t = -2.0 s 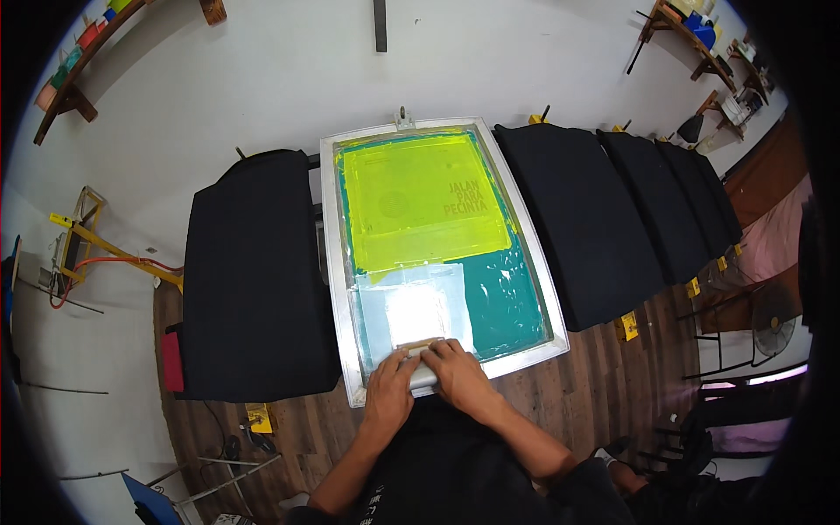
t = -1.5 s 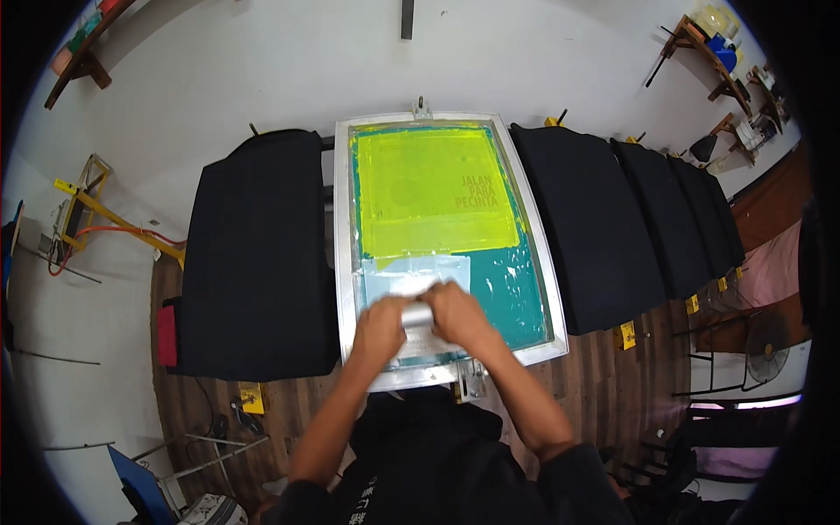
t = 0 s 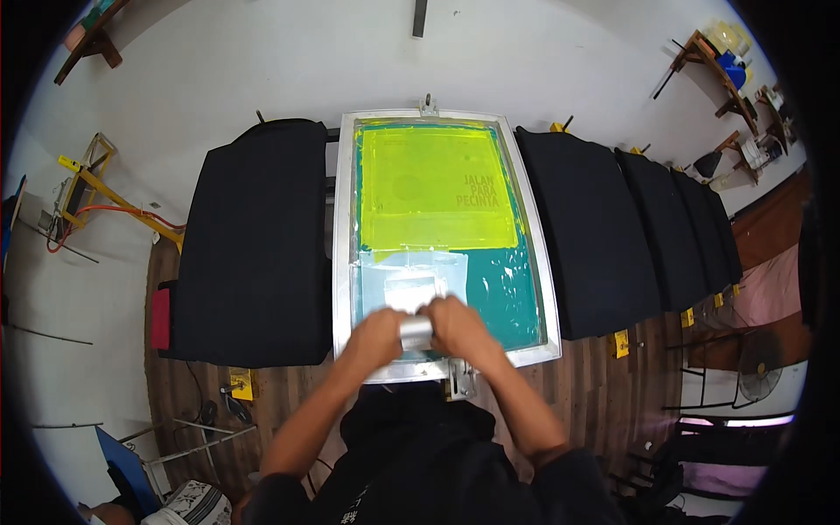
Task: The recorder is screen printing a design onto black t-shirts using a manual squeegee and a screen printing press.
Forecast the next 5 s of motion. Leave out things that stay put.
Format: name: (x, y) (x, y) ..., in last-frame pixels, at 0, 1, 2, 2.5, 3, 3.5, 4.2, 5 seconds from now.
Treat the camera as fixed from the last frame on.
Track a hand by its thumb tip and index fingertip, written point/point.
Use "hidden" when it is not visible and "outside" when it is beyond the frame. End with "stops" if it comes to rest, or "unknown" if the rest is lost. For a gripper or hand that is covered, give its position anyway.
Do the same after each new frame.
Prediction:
metal-handled squeegee: (416, 331) (416, 354) (421, 350) stops
left hand: (393, 337)/(408, 328) (393, 359)/(412, 336) (395, 372)/(407, 338) (397, 375)/(409, 343) (396, 376)/(408, 342) (397, 377)/(410, 344) (395, 378)/(409, 342) (399, 370)/(411, 340)
right hand: (433, 336)/(421, 319) (431, 364)/(424, 338) (463, 380)/(461, 394) (465, 379)/(467, 396) stops

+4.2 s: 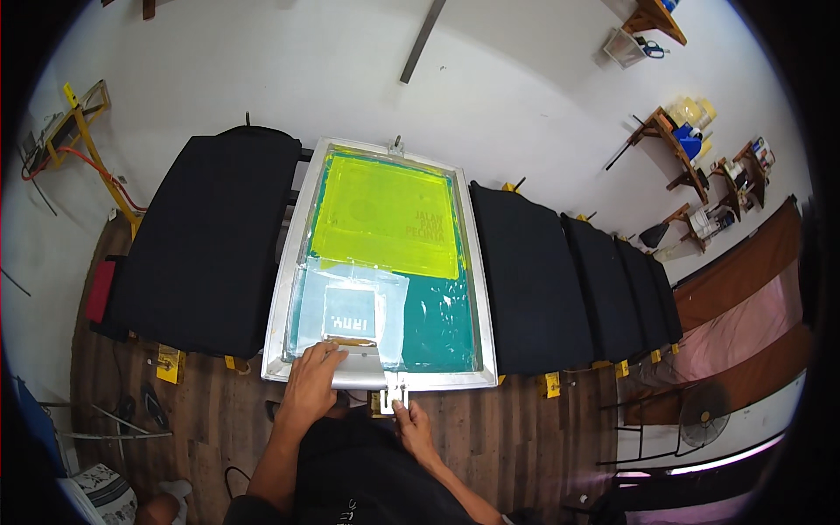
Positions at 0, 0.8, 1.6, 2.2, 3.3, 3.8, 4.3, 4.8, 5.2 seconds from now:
metal-handled squeegee: (354, 365) (357, 363) (347, 338) (365, 337) (355, 299) (347, 341) (338, 350) (352, 323) (357, 342)
left hand: (324, 388)/(342, 353) (328, 381)/(344, 352) (329, 344)/(337, 338) (343, 342)/(356, 333) (337, 304)/(349, 294) (327, 345)/(341, 335) (321, 355)/(336, 338) (332, 325)/(351, 307) (337, 343)/(345, 336)
right hand: (396, 401)/(399, 419) (397, 404)/(397, 420) (363, 350)/(359, 334) (380, 349)/(377, 339) (368, 310)/(363, 296) (362, 351)/(356, 333) (354, 355)/(345, 340) (367, 330)/(359, 309) (372, 349)/(362, 332)

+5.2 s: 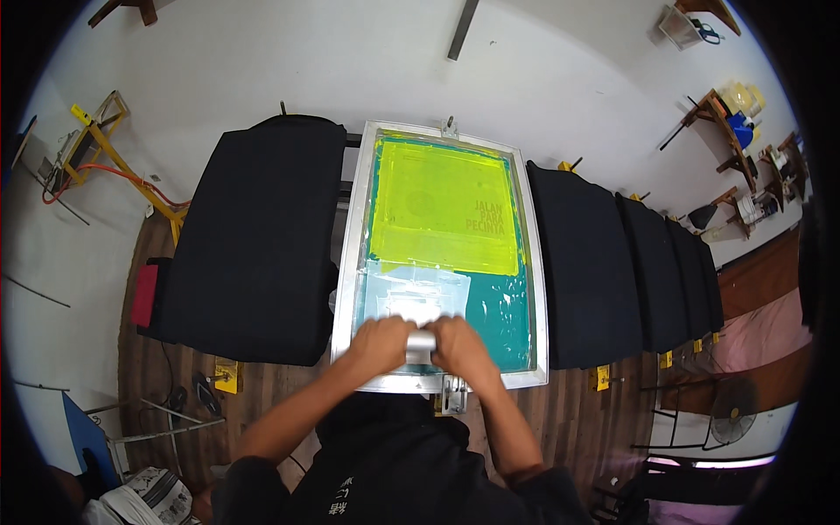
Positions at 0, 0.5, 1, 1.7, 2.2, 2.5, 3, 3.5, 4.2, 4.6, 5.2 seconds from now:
metal-handled squeegee: (420, 343) (409, 375) (427, 329) (420, 323) (421, 351) (414, 340) (405, 356) (408, 319) (406, 321) (410, 357) (412, 356)
left hand: (400, 345)/(407, 338) (389, 377)/(402, 359) (407, 333)/(419, 317) (401, 330)/(412, 312) (402, 354)/(412, 341) (392, 349)/(409, 330) (387, 361)/(408, 338) (390, 322)/(409, 301) (388, 325)/(406, 306) (390, 362)/(407, 341) (390, 362)/(407, 343)
right hand: (434, 350)/(424, 332) (425, 389)/(417, 358) (439, 337)/(430, 318) (433, 332)/(422, 311) (435, 360)/(422, 339) (429, 351)/(420, 329) (424, 358)/(417, 342) (423, 322)/(418, 309) (423, 326)/(415, 311) (427, 364)/(416, 344) (429, 365)/(418, 345)

